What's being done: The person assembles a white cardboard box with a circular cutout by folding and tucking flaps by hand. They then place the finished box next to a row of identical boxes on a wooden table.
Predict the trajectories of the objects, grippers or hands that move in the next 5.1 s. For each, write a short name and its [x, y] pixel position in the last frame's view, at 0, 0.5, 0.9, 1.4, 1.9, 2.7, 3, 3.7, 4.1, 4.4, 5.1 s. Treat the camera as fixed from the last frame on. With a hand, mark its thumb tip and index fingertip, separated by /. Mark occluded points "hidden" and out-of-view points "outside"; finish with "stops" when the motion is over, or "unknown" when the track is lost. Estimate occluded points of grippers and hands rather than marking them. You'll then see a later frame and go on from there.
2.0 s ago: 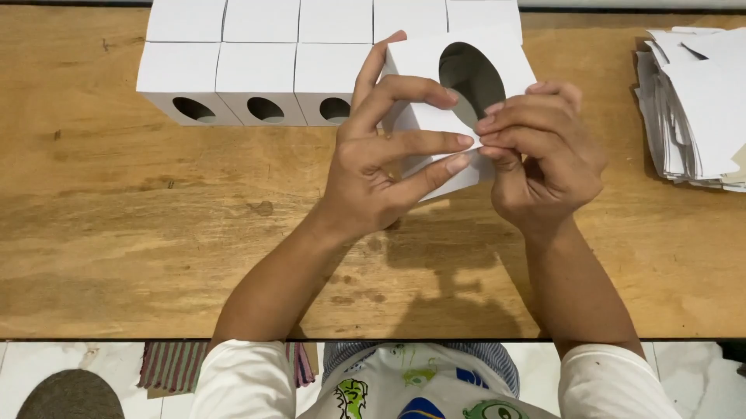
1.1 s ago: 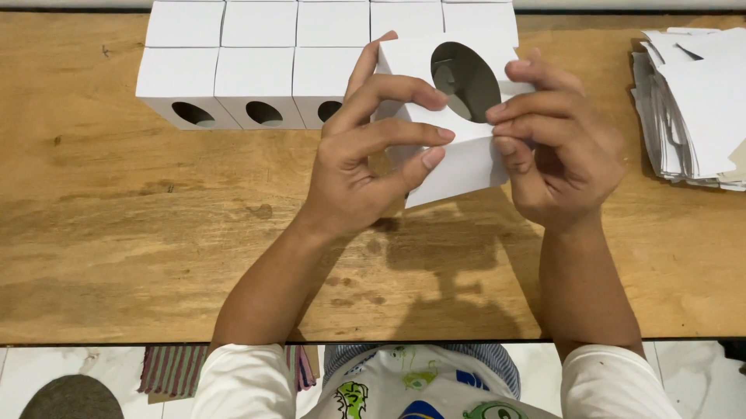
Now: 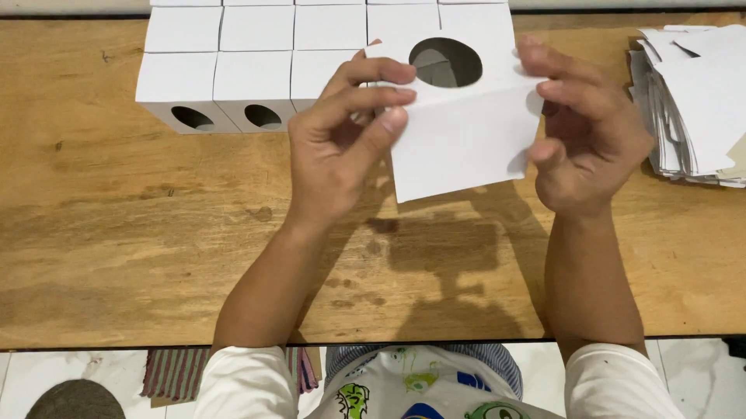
white cardboard box with round cutout: [457, 114] [482, 90] [491, 89] [472, 76] [472, 77] [465, 78] [464, 76] [466, 88] [456, 102] [458, 107] [442, 96]
left hand: [401, 115]/[406, 101] [402, 113]/[396, 43] [433, 142]/[411, 93] [416, 126]/[392, 116] [416, 129]/[398, 123] [423, 133]/[405, 119] [431, 136]/[440, 103] [445, 149]/[450, 76] [460, 152]/[448, 72] [465, 162]/[457, 83] [469, 145]/[466, 90]
right hand: [538, 156]/[543, 84] [534, 165]/[538, 77] [540, 151]/[559, 54] [525, 119]/[563, 86] [525, 118]/[567, 92] [527, 118]/[521, 101] [529, 119]/[527, 101] [496, 119]/[491, 78] [471, 151]/[482, 113] [484, 147]/[498, 121] [495, 133]/[503, 121]

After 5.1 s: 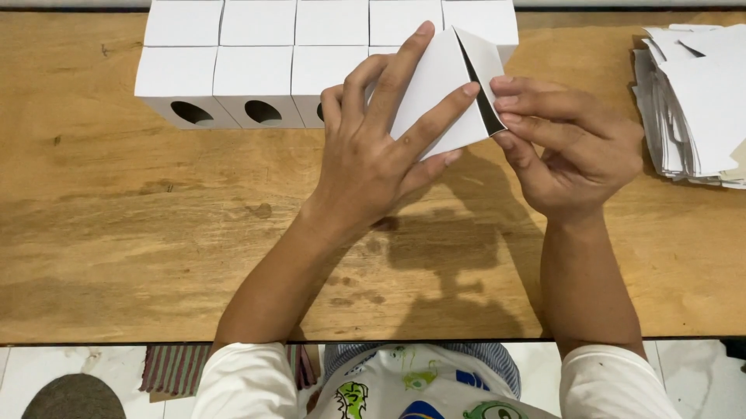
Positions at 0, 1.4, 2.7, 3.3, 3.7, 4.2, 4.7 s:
white cardboard box with round cutout: [445, 93] [444, 74] [489, 171] [503, 140] [491, 102] [479, 81] [479, 81]
left hand: [472, 144]/[470, 87] [451, 129]/[446, 66] [492, 200]/[479, 160] [472, 160]/[482, 138] [445, 128]/[475, 100] [443, 105]/[466, 78] [436, 94]/[454, 74]
right hand: [498, 132]/[506, 119] [455, 135]/[470, 89] [523, 198]/[524, 174] [520, 167]/[535, 136] [516, 119]/[521, 99] [503, 97]/[510, 77] [510, 95]/[510, 73]

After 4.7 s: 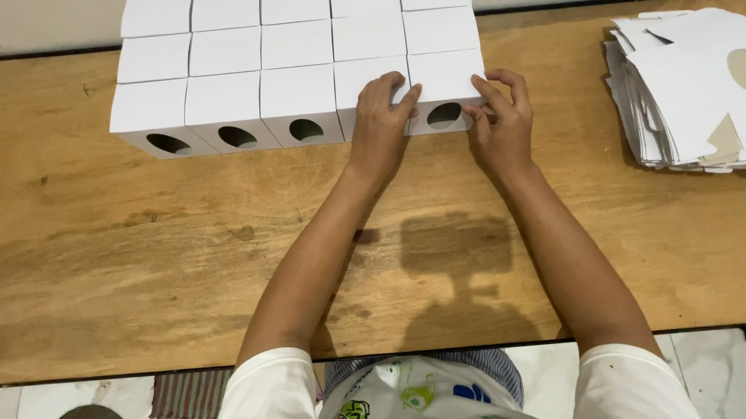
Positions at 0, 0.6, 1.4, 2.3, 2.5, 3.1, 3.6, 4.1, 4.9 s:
flattened white cardboard box with round cutout: [701, 84] [701, 84] [721, 88] [741, 98] [745, 91] [567, 108] [436, 260] [388, 188] [393, 221]
left hand: [403, 104]/[416, 84] [468, 122]/[455, 103] [655, 189]/[674, 143] [648, 224]/[675, 170] [647, 226]/[666, 169] [519, 127]/[526, 121] [411, 211]/[438, 203] [285, 187]/[392, 161] [396, 230]/[392, 200]
right hand: [475, 100]/[471, 79] [466, 128]/[489, 90] [666, 149]/[688, 123] [730, 134]/[722, 132] [737, 133]/[740, 128] [508, 194]/[531, 172] [453, 275]/[422, 211] [404, 216]/[427, 137] [400, 227]/[439, 154]

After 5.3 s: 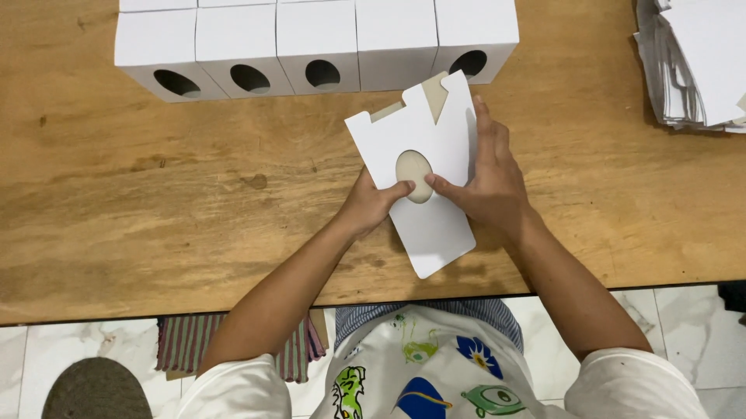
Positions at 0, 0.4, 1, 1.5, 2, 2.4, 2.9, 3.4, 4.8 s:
flattened white cardboard box with round cutout: [420, 172] [425, 169] [441, 171] [441, 178] [439, 179] [443, 184] [443, 185] [443, 181] [453, 170]
left hand: [408, 192]/[405, 155] [412, 184]/[378, 137] [439, 208]/[431, 187] [448, 238]/[439, 195] [446, 248]/[439, 195] [435, 256]/[446, 205] [443, 251]/[448, 206] [454, 237]/[438, 175] [447, 225]/[468, 175]
right hand: [426, 177]/[479, 97] [434, 170]/[472, 98] [439, 171]/[472, 102] [437, 181]/[459, 117] [440, 180]/[463, 112] [436, 187]/[457, 119] [440, 190]/[457, 125] [444, 182]/[465, 118] [479, 157]/[485, 113]

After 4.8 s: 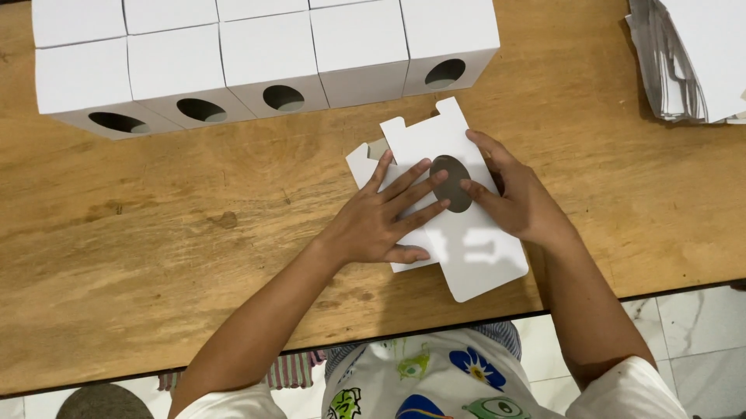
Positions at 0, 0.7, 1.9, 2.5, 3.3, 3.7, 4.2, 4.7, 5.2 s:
flattened white cardboard box with round cutout: [437, 198] [438, 197] [410, 171] [407, 151] [422, 177] [432, 200] [421, 205] [425, 207] [432, 208]
left hand: [434, 261]/[454, 203] [436, 239]/[450, 200] [365, 135]/[364, 134] [365, 121]/[349, 126] [378, 144]/[346, 161] [395, 173]/[358, 193] [384, 175]/[350, 196] [384, 173]/[347, 198] [393, 171]/[353, 196]
right hand: [464, 182]/[467, 130] [472, 182]/[478, 137] [471, 138]/[480, 121] [468, 108]/[538, 53] [477, 128]/[586, 86] [481, 140]/[585, 119] [474, 149]/[583, 128] [467, 149]/[559, 131] [470, 158]/[572, 124]

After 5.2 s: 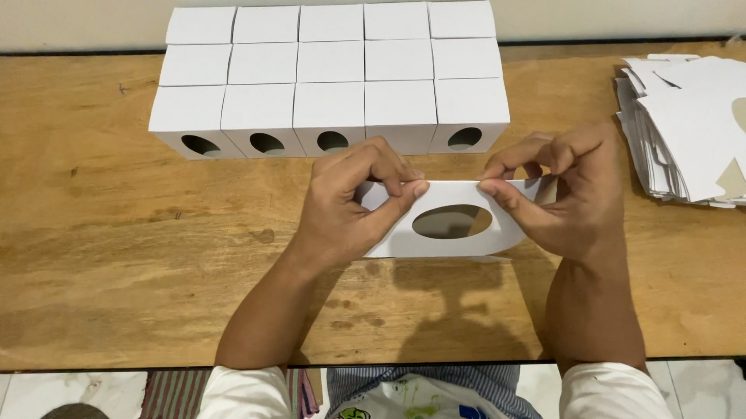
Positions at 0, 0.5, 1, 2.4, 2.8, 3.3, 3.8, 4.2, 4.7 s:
flattened white cardboard box with round cutout: [452, 216] [446, 208] [439, 208] [445, 210] [450, 212] [452, 217] [449, 215] [448, 212] [443, 207]
left hand: [427, 183]/[396, 198] [424, 179]/[401, 192] [423, 182]/[400, 193] [429, 186]/[402, 198] [435, 193]/[406, 204] [439, 197]/[407, 211] [438, 193]/[394, 216] [438, 191]/[396, 213] [427, 188]/[383, 203]
right hand: [483, 187]/[556, 165] [473, 181]/[539, 165] [470, 189]/[530, 174] [461, 191]/[509, 172] [463, 196]/[541, 200] [460, 200]/[510, 195] [453, 197]/[502, 174] [448, 196]/[479, 161] [450, 193]/[484, 141]

